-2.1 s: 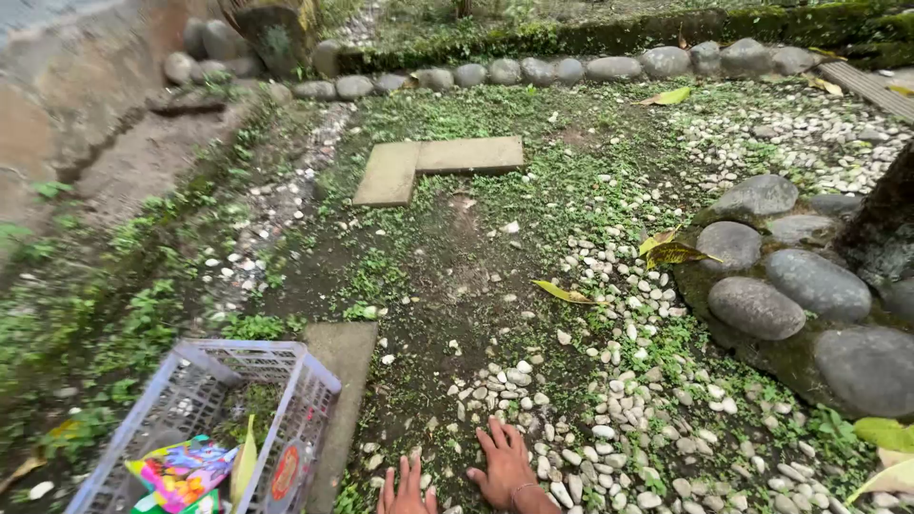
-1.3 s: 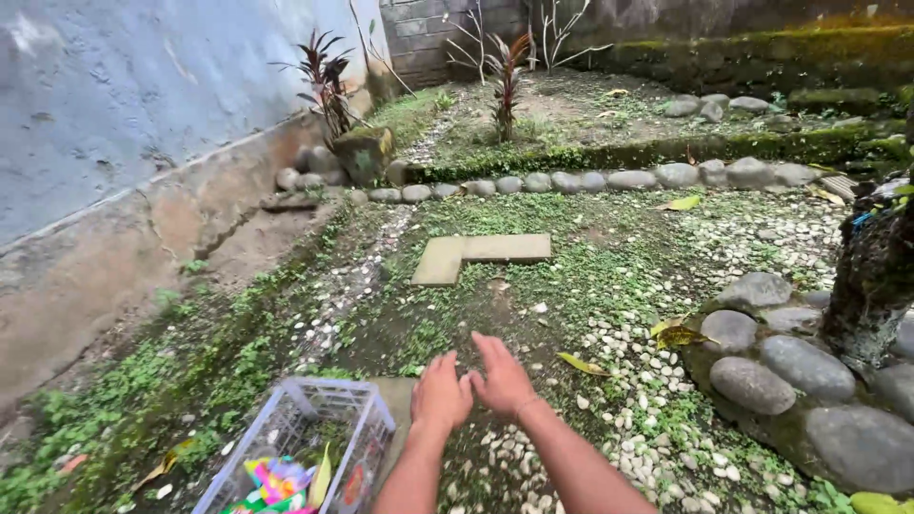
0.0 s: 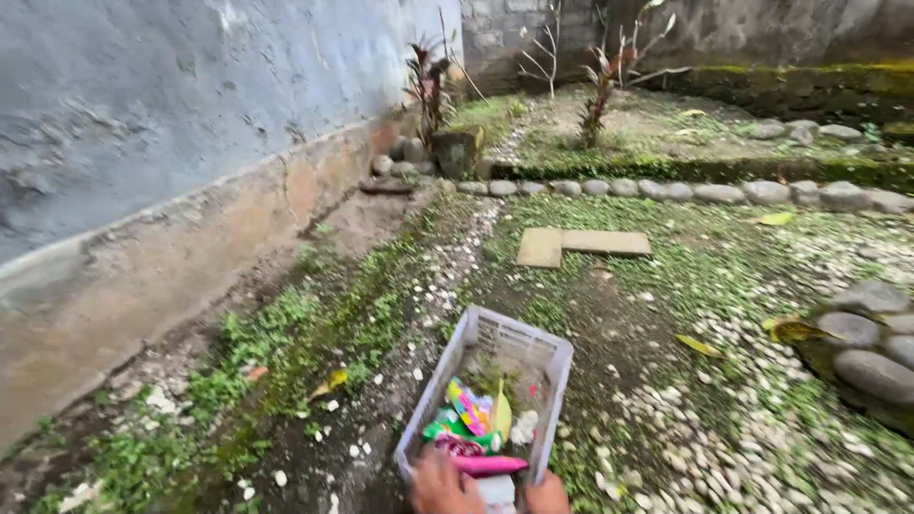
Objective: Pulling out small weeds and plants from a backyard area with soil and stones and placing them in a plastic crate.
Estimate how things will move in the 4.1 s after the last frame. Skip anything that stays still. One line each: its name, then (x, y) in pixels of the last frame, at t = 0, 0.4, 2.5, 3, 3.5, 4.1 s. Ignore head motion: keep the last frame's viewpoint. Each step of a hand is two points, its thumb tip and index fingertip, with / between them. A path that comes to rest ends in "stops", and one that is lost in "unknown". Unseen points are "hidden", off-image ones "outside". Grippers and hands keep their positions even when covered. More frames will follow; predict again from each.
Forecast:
lavender plastic crate: (488, 403) (494, 390) (400, 489) (376, 492) outside outside
left hand: (454, 465)/(428, 433) (425, 452)/(422, 444) outside outside outside outside/(543, 497)
right hand: (526, 480)/(526, 470) (561, 465)/(554, 454) outside outside outside outside/(624, 506)

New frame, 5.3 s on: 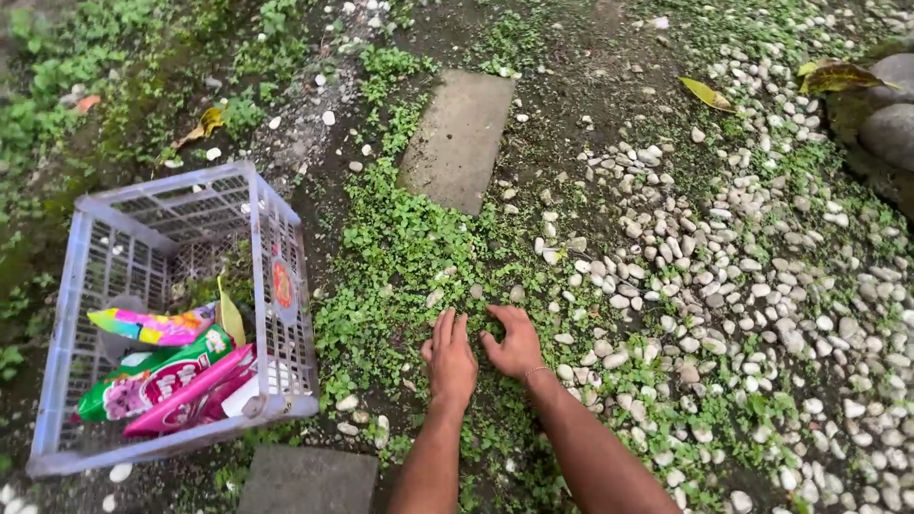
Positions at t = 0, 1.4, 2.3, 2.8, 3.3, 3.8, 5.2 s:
left hand: (464, 340)/(465, 315) (473, 334)/(462, 318) (470, 337)/(461, 343) (475, 340)/(468, 347) (489, 366)/(476, 366) (516, 391)/(498, 377) (514, 367)/(507, 367)
right hand: (484, 335)/(485, 309) (502, 315)/(501, 317) (511, 330)/(509, 327) (497, 338)/(491, 338) (502, 383)/(505, 361) (531, 366)/(515, 357) (546, 365)/(542, 354)

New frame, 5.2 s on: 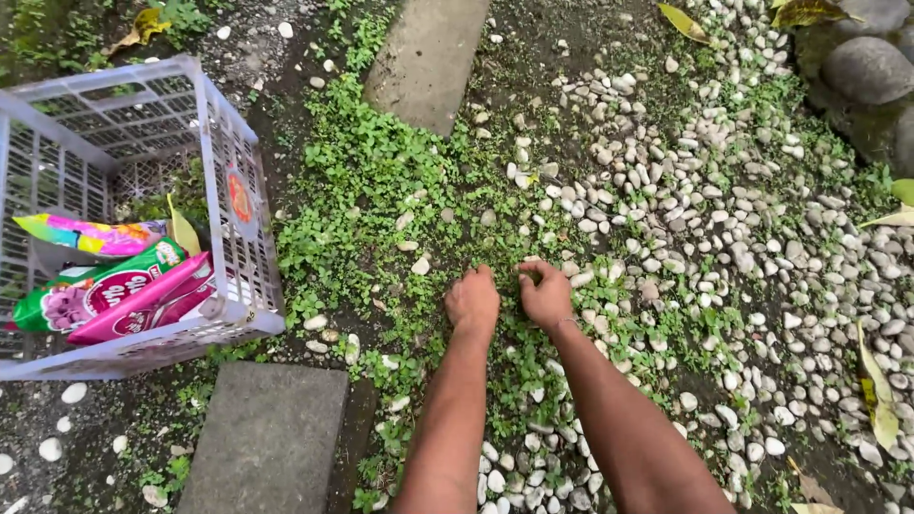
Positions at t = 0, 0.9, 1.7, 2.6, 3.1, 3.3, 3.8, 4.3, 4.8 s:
left hand: (490, 283)/(483, 285) (502, 273)/(479, 288) (469, 262)/(468, 287) (470, 271)/(464, 285) (473, 251)/(466, 271) (460, 258)/(463, 272) (464, 262)/(461, 278) (461, 263)/(462, 279) (479, 240)/(475, 255)
right hand: (521, 280)/(518, 270) (514, 265)/(515, 265) (523, 257)/(524, 266) (494, 234)/(502, 245) (492, 248)/(501, 259) (503, 243)/(505, 250) (518, 252)/(517, 254) (501, 250)/(507, 244) (509, 255)/(511, 254)

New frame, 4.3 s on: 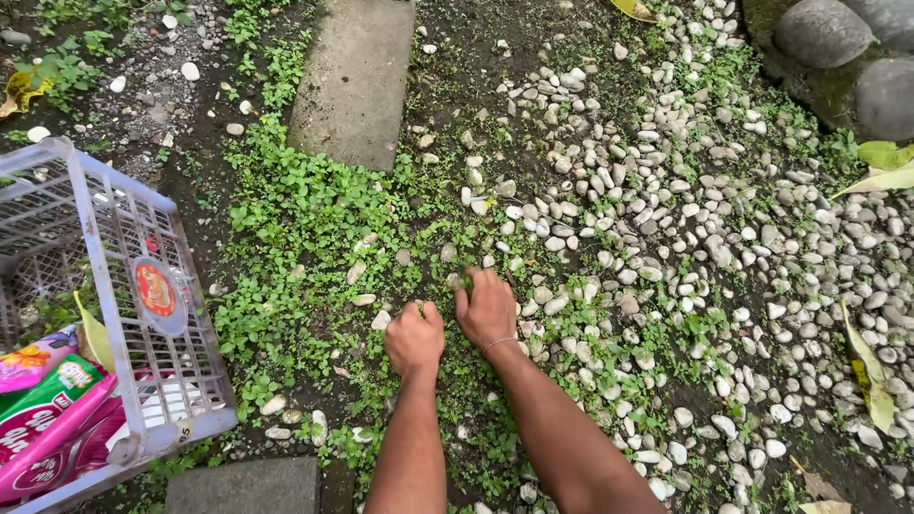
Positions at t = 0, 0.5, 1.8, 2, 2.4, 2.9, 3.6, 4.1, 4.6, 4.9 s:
bunch of small green weeds: (460, 281) hidden (474, 261) (474, 261) (474, 259) (477, 259) (477, 267) (476, 268) (482, 267) (469, 290)
left hand: (421, 308)/(425, 322) (434, 283)/(434, 296) (423, 248)/(422, 269) (408, 254)/(413, 264) (441, 241)/(427, 253) (466, 244)/(453, 252) (426, 284)/(419, 289) (457, 293)/(436, 302) (440, 287)/(440, 305) (446, 286)/(437, 301)
right hand: (461, 286)/(467, 277) (471, 288)/(474, 284) (481, 269)/(480, 265) (480, 270)/(480, 266) (478, 269)/(481, 264) (483, 270)/(483, 261) (478, 273)/(482, 262) (477, 275)/(480, 265) (487, 272)/(487, 267) (468, 296)/(457, 274)

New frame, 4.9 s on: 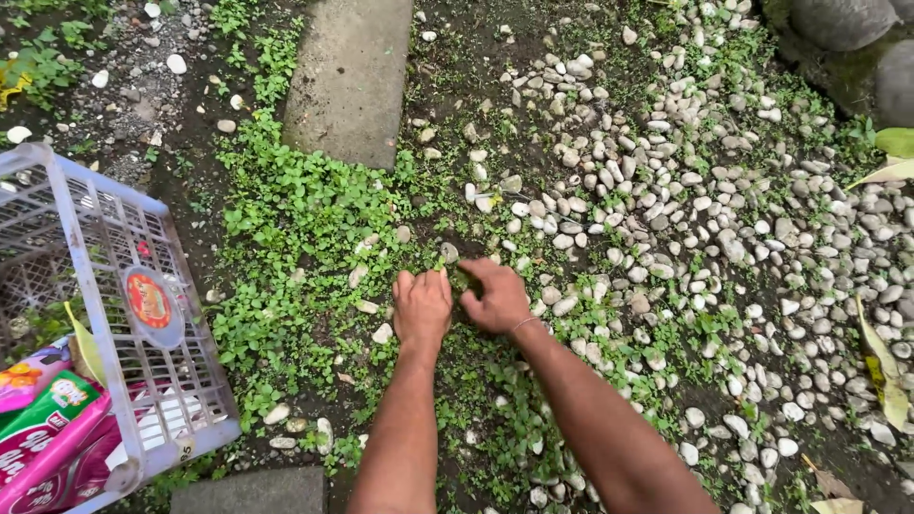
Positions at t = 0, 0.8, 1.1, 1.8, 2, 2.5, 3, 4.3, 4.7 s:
bunch of small green weeds: (468, 281) (521, 260) (514, 252) (470, 229) (466, 220) (472, 207) (434, 199) (447, 252) (450, 259)
left hand: (444, 277)/(436, 292) (446, 281)/(443, 296) (445, 281)/(443, 295) (448, 280)/(439, 290) (448, 282)/(439, 290) (447, 284)/(437, 291) (450, 284)/(440, 288) (447, 279)/(441, 286) (425, 262)/(428, 273)
right hand: (467, 288)/(455, 265) (529, 246)/(529, 247) (514, 236)/(513, 241) (467, 228)/(474, 221) (471, 210)/(465, 220) (475, 194)/(471, 208) (435, 205)/(437, 213) (443, 259)/(442, 248) (450, 256)/(453, 259)

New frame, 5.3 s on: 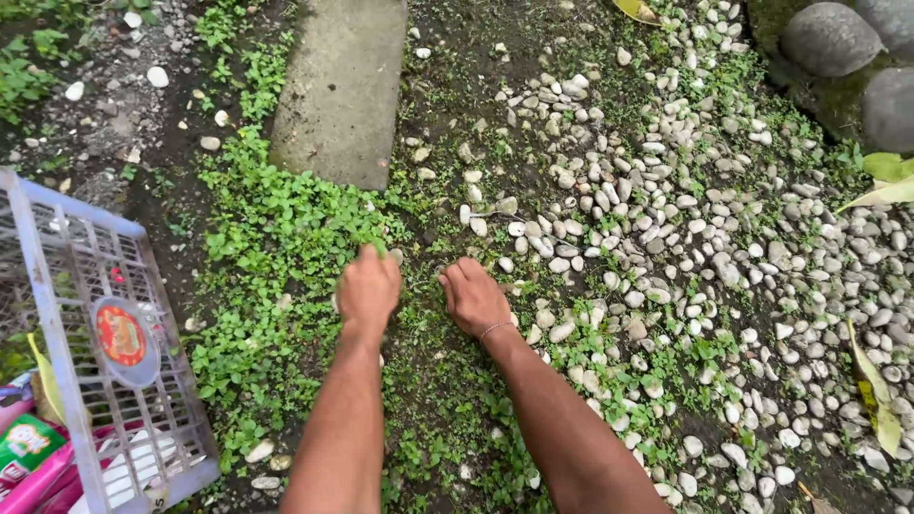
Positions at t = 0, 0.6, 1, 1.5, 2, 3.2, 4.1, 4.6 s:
bunch of small green weeds: (443, 280) (444, 278) (449, 273) (447, 269) (445, 273) (441, 293) (407, 323) (116, 315)
left hand: (383, 255)/(377, 267) (383, 208)/(374, 243) (408, 203)/(379, 231) (411, 219)/(401, 238) (410, 217)/(397, 225) (432, 317)/(419, 318) (405, 345)/(400, 349) (92, 305)/(94, 328)
right hand: (440, 277)/(449, 279) (444, 275)/(450, 278) (446, 274)/(454, 276) (444, 272)/(455, 275) (443, 274)/(453, 277) (443, 293)/(444, 275) (418, 335)/(412, 329) (140, 360)/(126, 347)

